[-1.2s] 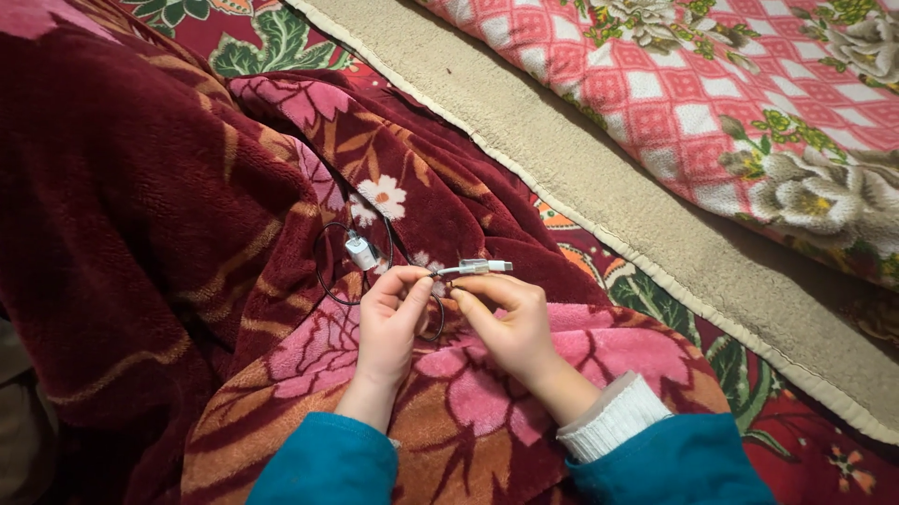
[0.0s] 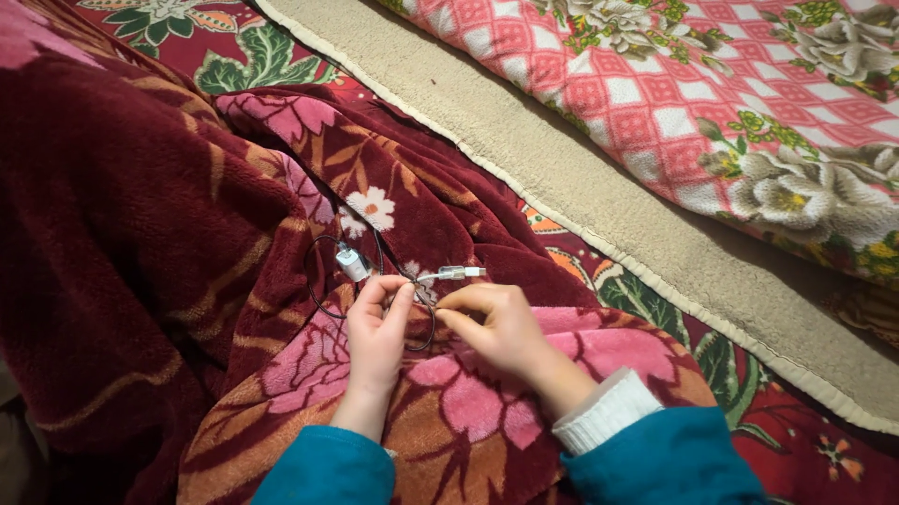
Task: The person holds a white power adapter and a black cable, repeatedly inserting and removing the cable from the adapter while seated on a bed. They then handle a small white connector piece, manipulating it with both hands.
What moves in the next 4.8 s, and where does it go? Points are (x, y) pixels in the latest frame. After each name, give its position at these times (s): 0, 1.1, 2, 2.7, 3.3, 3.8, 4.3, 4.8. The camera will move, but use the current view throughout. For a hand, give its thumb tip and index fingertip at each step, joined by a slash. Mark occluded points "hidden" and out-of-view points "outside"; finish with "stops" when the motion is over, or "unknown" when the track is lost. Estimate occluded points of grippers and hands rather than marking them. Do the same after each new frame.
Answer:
black cable with white connector end: (424, 278) (442, 291) (461, 327) (441, 290) (442, 296) (434, 288) (462, 333) (441, 297)
left hand: (407, 285)/(411, 282) (431, 301)/(436, 298) (453, 331)/(455, 329) (426, 302)/(435, 295) (426, 304)/(436, 301) (421, 299)/(428, 297) (449, 334)/(461, 335) (428, 305)/(436, 304)
right hand: (442, 314)/(434, 307) (492, 280)/(492, 277) (496, 267)/(492, 271) (517, 257)/(510, 254) (463, 369)/(465, 367) (475, 353)/(472, 347) (489, 260)/(482, 255) (488, 265)/(481, 267)

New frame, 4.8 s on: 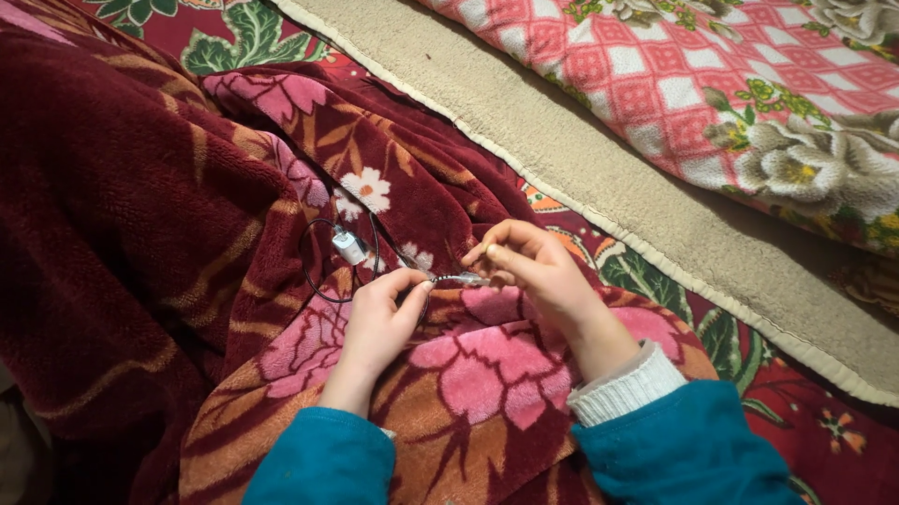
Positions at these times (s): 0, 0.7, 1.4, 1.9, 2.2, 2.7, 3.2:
left hand: (426, 288)/(434, 287) (416, 278)/(424, 274) (432, 286)/(432, 278) (437, 285)/(440, 281) (439, 286)/(440, 284) (444, 291)/(443, 289) (434, 285)/(430, 291)
right hand: (486, 246)/(479, 248) (475, 252)/(468, 256) (458, 288)/(459, 286) (461, 273)/(453, 273) (458, 283)/(452, 281) (460, 289)/(454, 287) (470, 258)/(471, 286)

